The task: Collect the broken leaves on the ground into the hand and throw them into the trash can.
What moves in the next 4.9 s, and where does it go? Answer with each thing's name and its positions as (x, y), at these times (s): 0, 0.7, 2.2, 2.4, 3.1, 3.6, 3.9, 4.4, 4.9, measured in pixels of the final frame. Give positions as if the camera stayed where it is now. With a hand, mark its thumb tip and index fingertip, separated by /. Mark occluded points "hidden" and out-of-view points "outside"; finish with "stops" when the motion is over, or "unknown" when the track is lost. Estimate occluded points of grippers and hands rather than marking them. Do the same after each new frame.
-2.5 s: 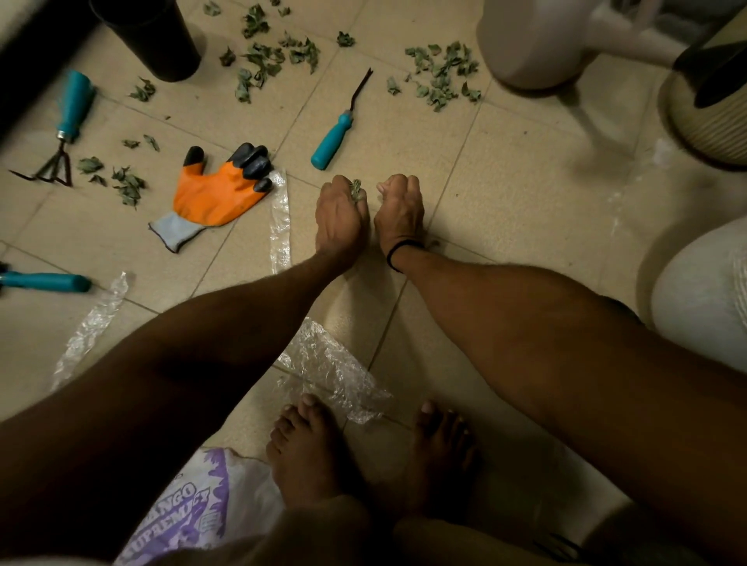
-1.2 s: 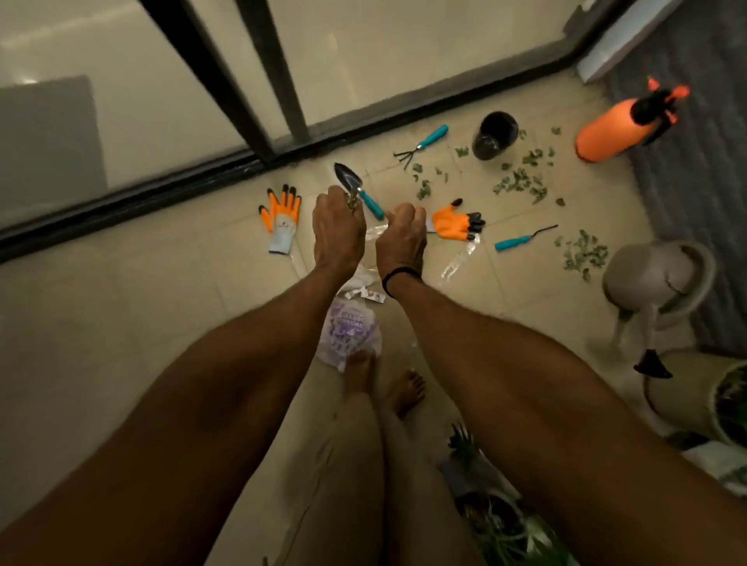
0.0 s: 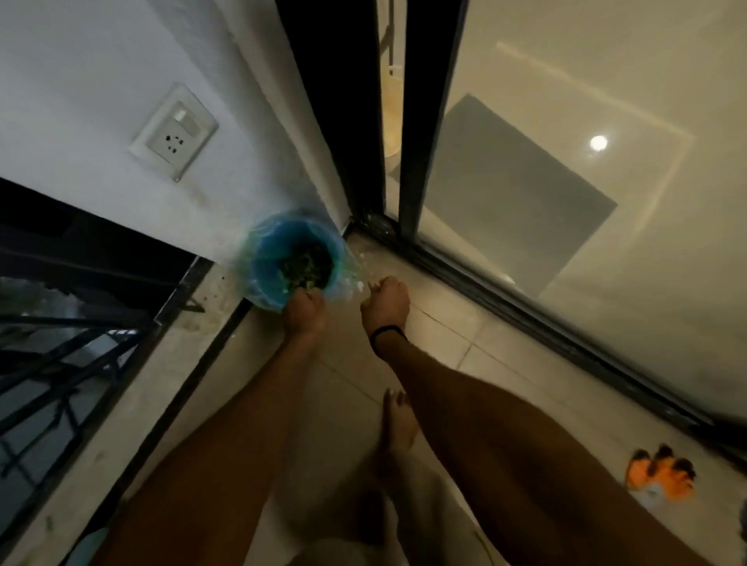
small bunch of green leaves: (308, 287) (279, 267) hidden hidden hidden hidden hidden hidden hidden
small bunch of green leaves: (372, 286) (295, 269) hidden hidden hidden hidden hidden hidden hidden
left hand: (308, 293)/(309, 301) (242, 264)/(263, 273) outside unknown
right hand: (377, 292)/(377, 293) (326, 250)/(303, 267) unknown

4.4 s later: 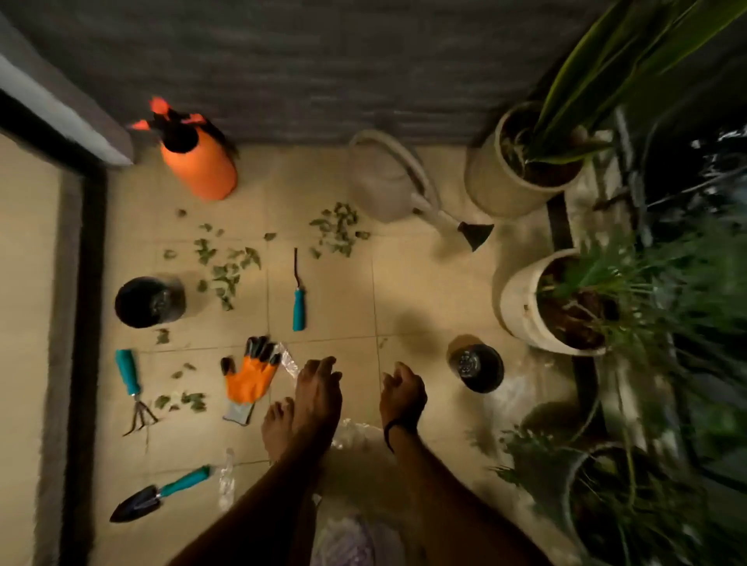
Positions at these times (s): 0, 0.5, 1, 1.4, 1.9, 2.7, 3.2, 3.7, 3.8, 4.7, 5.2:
left hand: (334, 373)/(332, 357) (358, 367)/(361, 364) (357, 370)/(357, 361) (351, 361)/(348, 359) (317, 393)/(310, 393) (348, 445)/(348, 447) unknown
right hand: (386, 378)/(394, 371) (382, 356)/(389, 342) (385, 357)/(380, 345) (395, 357)/(390, 358) (384, 382)/(381, 377) (361, 398)/(356, 397) (376, 412)/(372, 411) (387, 423)/(382, 424) (388, 425)/(383, 426) (290, 395)/(283, 394) (194, 380)/(190, 378)

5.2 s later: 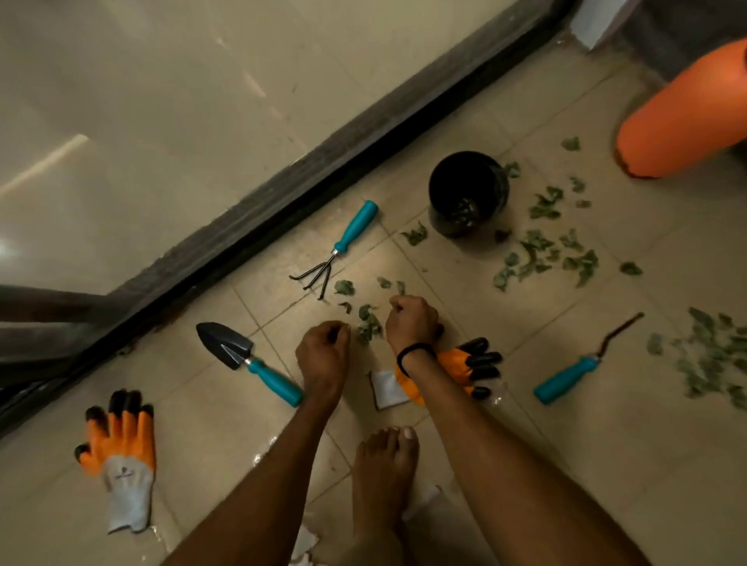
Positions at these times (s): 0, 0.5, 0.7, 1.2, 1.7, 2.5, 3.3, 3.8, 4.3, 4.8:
handful of broken green leaves: (368, 324) (368, 324) (344, 286) (346, 287) (349, 287) (306, 311) (369, 321) (342, 320) (350, 322) hidden
left hand: (346, 328)/(346, 326) (347, 291)/(347, 275) (340, 290)/(337, 272) (346, 303)/(340, 284) (354, 289)/(350, 287) (301, 296)/(310, 305) (375, 325)/(356, 317) (325, 318)/(338, 313) (342, 296)/(359, 311) (401, 240)/(395, 248)
right hand: (402, 311)/(396, 302) (393, 283)/(389, 270) (381, 289)/(384, 283) (390, 294)/(407, 270) (395, 275)/(390, 267) (381, 287)/(377, 283) (376, 293)/(372, 293) (365, 280)/(374, 285) (413, 288)/(400, 276) (427, 275)/(426, 267)

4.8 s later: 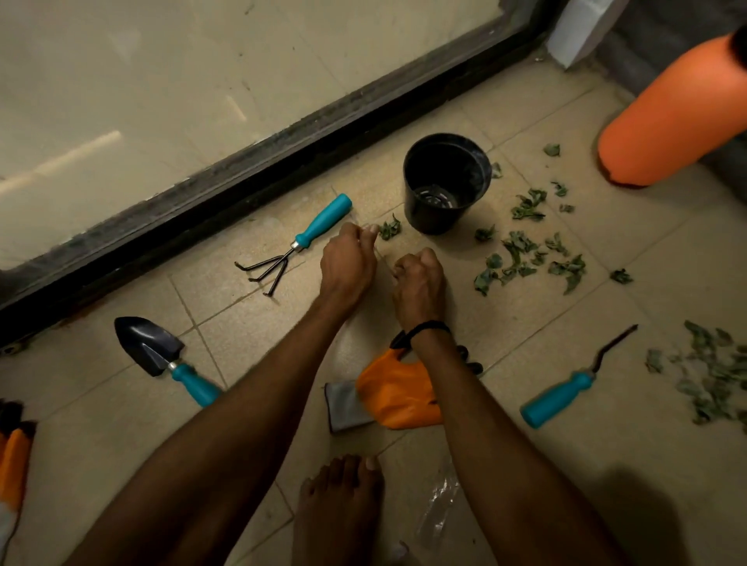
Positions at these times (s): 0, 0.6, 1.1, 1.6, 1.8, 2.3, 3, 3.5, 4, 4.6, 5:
handful of broken green leaves: hidden hidden (342, 261) (393, 267) (432, 270) (458, 264) (494, 255) (493, 255) (491, 255) hidden hidden
handful of crumpled green leaves: (524, 258) (524, 258) (524, 258) (495, 296) hidden hidden hidden hidden (535, 298) (565, 312) (564, 318)
left hand: (372, 225)/(365, 238) (375, 210)/(375, 222) (346, 247)/(353, 250) (397, 245)/(410, 251) (433, 250)/(447, 262) (503, 244)/(491, 233) (490, 256)/(483, 254) (493, 256)/(484, 247) (487, 256)/(480, 264) (512, 239)/(504, 268) (527, 263)/(516, 283)
right hand: (401, 272)/(400, 264) (434, 265)/(428, 260) (403, 271)/(401, 264) (504, 287)/(499, 270) (534, 282)/(517, 290) (504, 283)/(505, 283) (559, 280)/(538, 280) (521, 268)/(542, 272) (553, 296)/(553, 294) (590, 305)/(589, 287) (609, 283)/(594, 289)

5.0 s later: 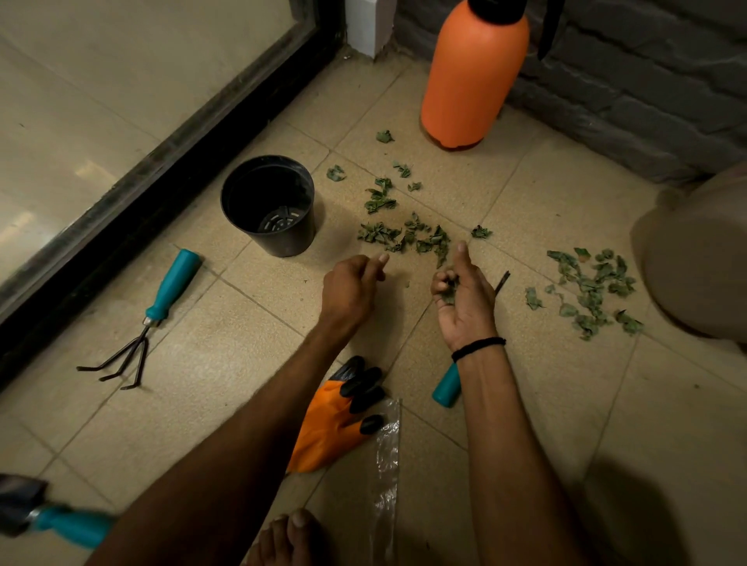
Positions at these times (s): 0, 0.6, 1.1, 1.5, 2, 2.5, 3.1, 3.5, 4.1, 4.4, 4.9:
handful of broken green leaves: hidden hidden hidden (351, 256) (373, 246) (394, 238) (381, 236) (373, 238) (361, 241) (373, 235) (368, 234)
handful of crumpled green leaves: (451, 288) (448, 293) hidden hidden hidden hidden (447, 245) (457, 254) hidden hidden hidden
left hand: (381, 255)/(383, 276) (394, 276)/(395, 271) (338, 249)/(354, 274) (358, 245)/(368, 253) (417, 233)/(388, 218) (403, 234)/(400, 241) (390, 232)/(394, 237) (403, 240)/(401, 247) (367, 236)/(363, 252) (390, 244)/(357, 228) (362, 234)/(362, 241)
right hand: (456, 248)/(450, 257) (462, 259)/(442, 260) (398, 309)/(399, 306) (453, 262)/(455, 254) (458, 260)/(460, 260) (473, 224)/(483, 228) (443, 245)/(450, 242) (462, 257)/(463, 246) (418, 247)/(433, 243) (444, 245)/(450, 249) (440, 215)/(440, 218)

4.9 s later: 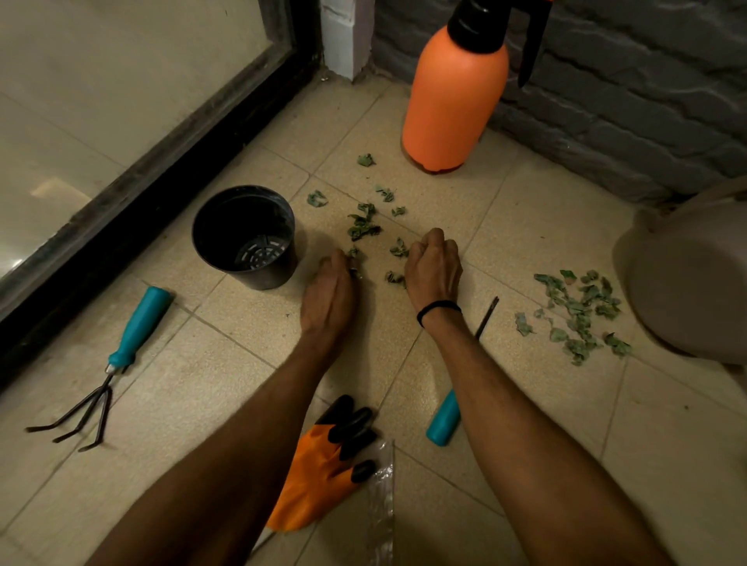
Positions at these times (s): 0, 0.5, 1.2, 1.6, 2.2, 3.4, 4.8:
handful of broken green leaves: (353, 264) (333, 285) (323, 291) (334, 294) (345, 303) (367, 297) hidden
handful of crumpled green leaves: hidden hidden (455, 278) (437, 304) (477, 296) (454, 316) hidden
left hand: (346, 265)/(346, 271) (342, 281)/(335, 258) (325, 266)/(342, 289) (334, 275)/(355, 292) (365, 291)/(371, 296) (382, 294)/(385, 306) unknown
right hand: (426, 242)/(426, 244) (378, 263)/(389, 264) (455, 258)/(454, 257) (429, 300)/(426, 302) (474, 271)/(472, 269) (444, 294)/(445, 290) unknown

